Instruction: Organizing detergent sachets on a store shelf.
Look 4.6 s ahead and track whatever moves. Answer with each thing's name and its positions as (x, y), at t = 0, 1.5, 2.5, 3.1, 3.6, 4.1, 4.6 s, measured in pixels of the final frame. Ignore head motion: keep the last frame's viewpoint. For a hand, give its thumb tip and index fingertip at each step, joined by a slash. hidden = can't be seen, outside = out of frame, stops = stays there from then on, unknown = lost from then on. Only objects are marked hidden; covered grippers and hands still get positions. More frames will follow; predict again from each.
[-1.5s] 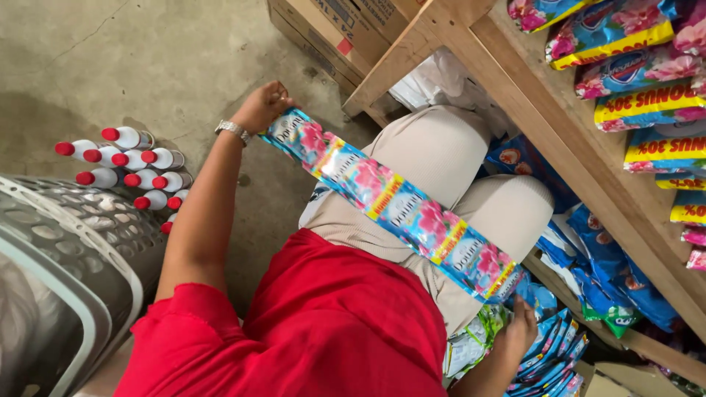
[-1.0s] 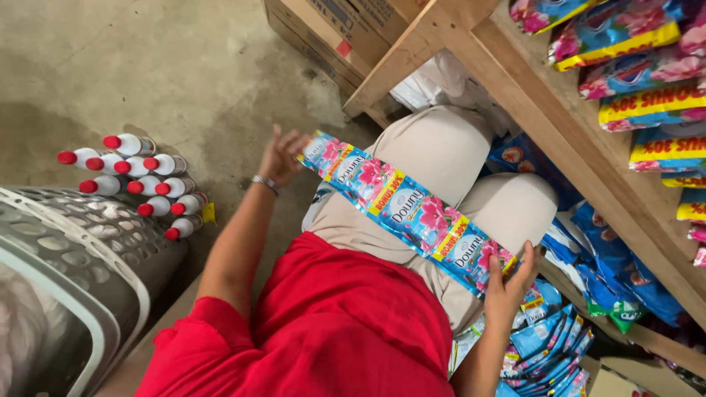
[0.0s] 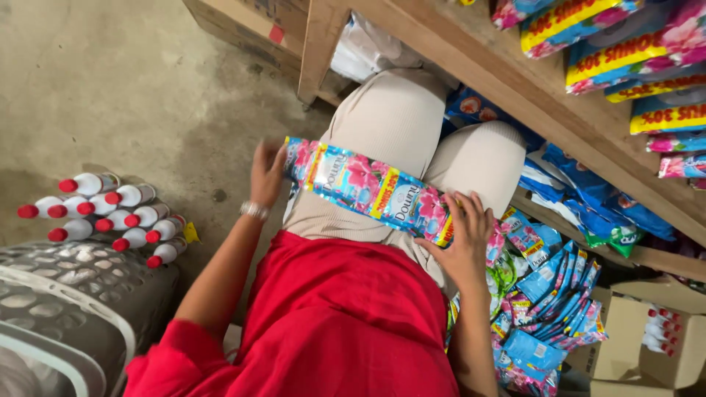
blue and pink Downy Sunrise Fresh sachet strip: (373, 190) (315, 165) (463, 195) (402, 174) (400, 181) (384, 175) (362, 159)
left hand: (287, 155)/(288, 154) (153, 124)/(167, 82) (331, 121)/(329, 73) (282, 122)/(288, 86) (332, 161)/(334, 110) (306, 132)/(311, 88) (260, 124)/(268, 80)
right hand: (415, 242)/(450, 196) (458, 221)/(491, 197) (639, 316)/(658, 328) (453, 215)/(459, 199) (350, 199)/(351, 176) (422, 231)/(446, 187) (417, 218)/(424, 162)

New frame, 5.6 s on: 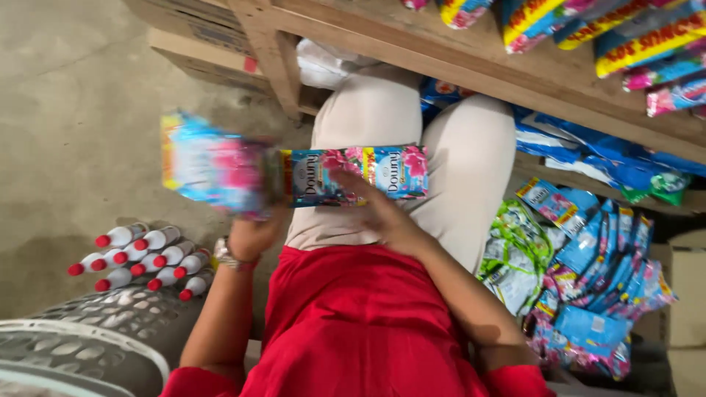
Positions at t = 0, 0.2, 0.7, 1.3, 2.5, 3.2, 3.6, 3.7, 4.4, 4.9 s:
blue and pink Downy Sunrise Fresh sachet strip: (298, 174) (347, 175) (356, 165) (423, 188) (596, 111) outside outside outside outside outside
left hand: (284, 201)/(274, 166) (365, 196)/(377, 153) (375, 196)/(409, 134) (404, 180)/(417, 174) (614, 152)/(599, 54) outside (620, 11)/outside outside unknown
right hand: (358, 225)/(342, 181) (461, 182)/(419, 151) (427, 192)/(440, 166) (461, 218)/(439, 181) (569, 258)/(589, 160) outside outside outside unknown

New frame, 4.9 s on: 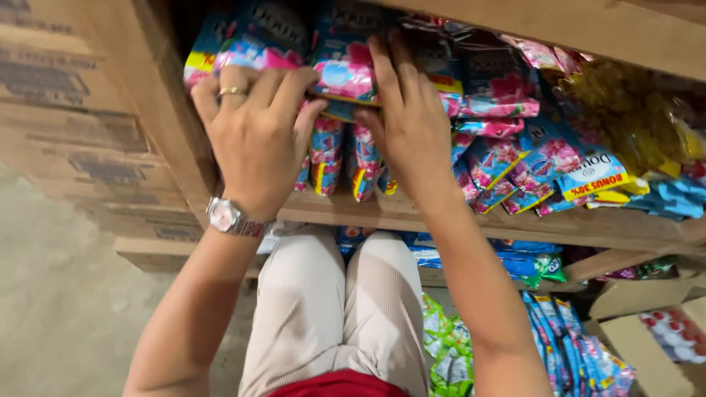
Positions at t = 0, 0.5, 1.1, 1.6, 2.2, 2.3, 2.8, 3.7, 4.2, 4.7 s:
blue and pink Downy Safeguard sachet strip: outside outside outside outside outside outside outside (511, 393) (502, 313) (513, 333)
green Surf sachet strip: (448, 351) (448, 351) (448, 351) (448, 351) outside outside (584, 369) stops
left hand: (317, 104)/(310, 85) (316, 101)/(306, 87) (321, 98)/(310, 83) (430, 250)/(430, 233) (449, 337)/(452, 335) (449, 338)/(452, 337) (455, 354)/(460, 352) (495, 379)/(498, 371) (485, 293)/(494, 282) (486, 313)/(489, 300)
right hand: (364, 111)/(376, 45) (378, 118)/(398, 83) (384, 104)/(394, 80) (468, 300)/(474, 289) outside outside outside outside/(533, 385) (460, 355)/(475, 325) (492, 347)/(494, 336)

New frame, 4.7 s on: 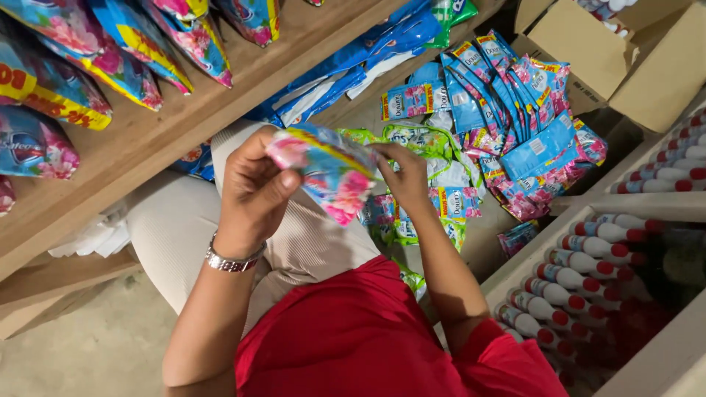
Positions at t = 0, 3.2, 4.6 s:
blue and pink Downy Safeguard sachet strip: (329, 174) (223, 294) (212, 279)
right hand: (380, 154)/(374, 143) (374, 157)/(374, 153) (411, 118)/(389, 116)

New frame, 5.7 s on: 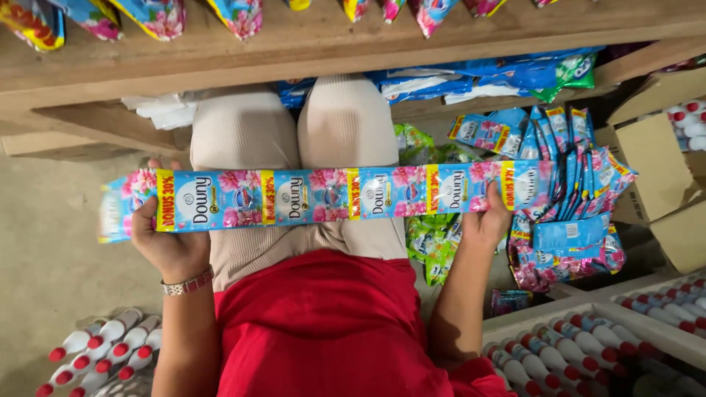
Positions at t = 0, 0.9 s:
blue and pink Downy Safeguard sachet strip: (325, 195) (257, 204)
left hand: (146, 203)/(143, 168) (138, 212)/(106, 172)
right hand: (495, 184)/(504, 168) (420, 199)/(429, 176)

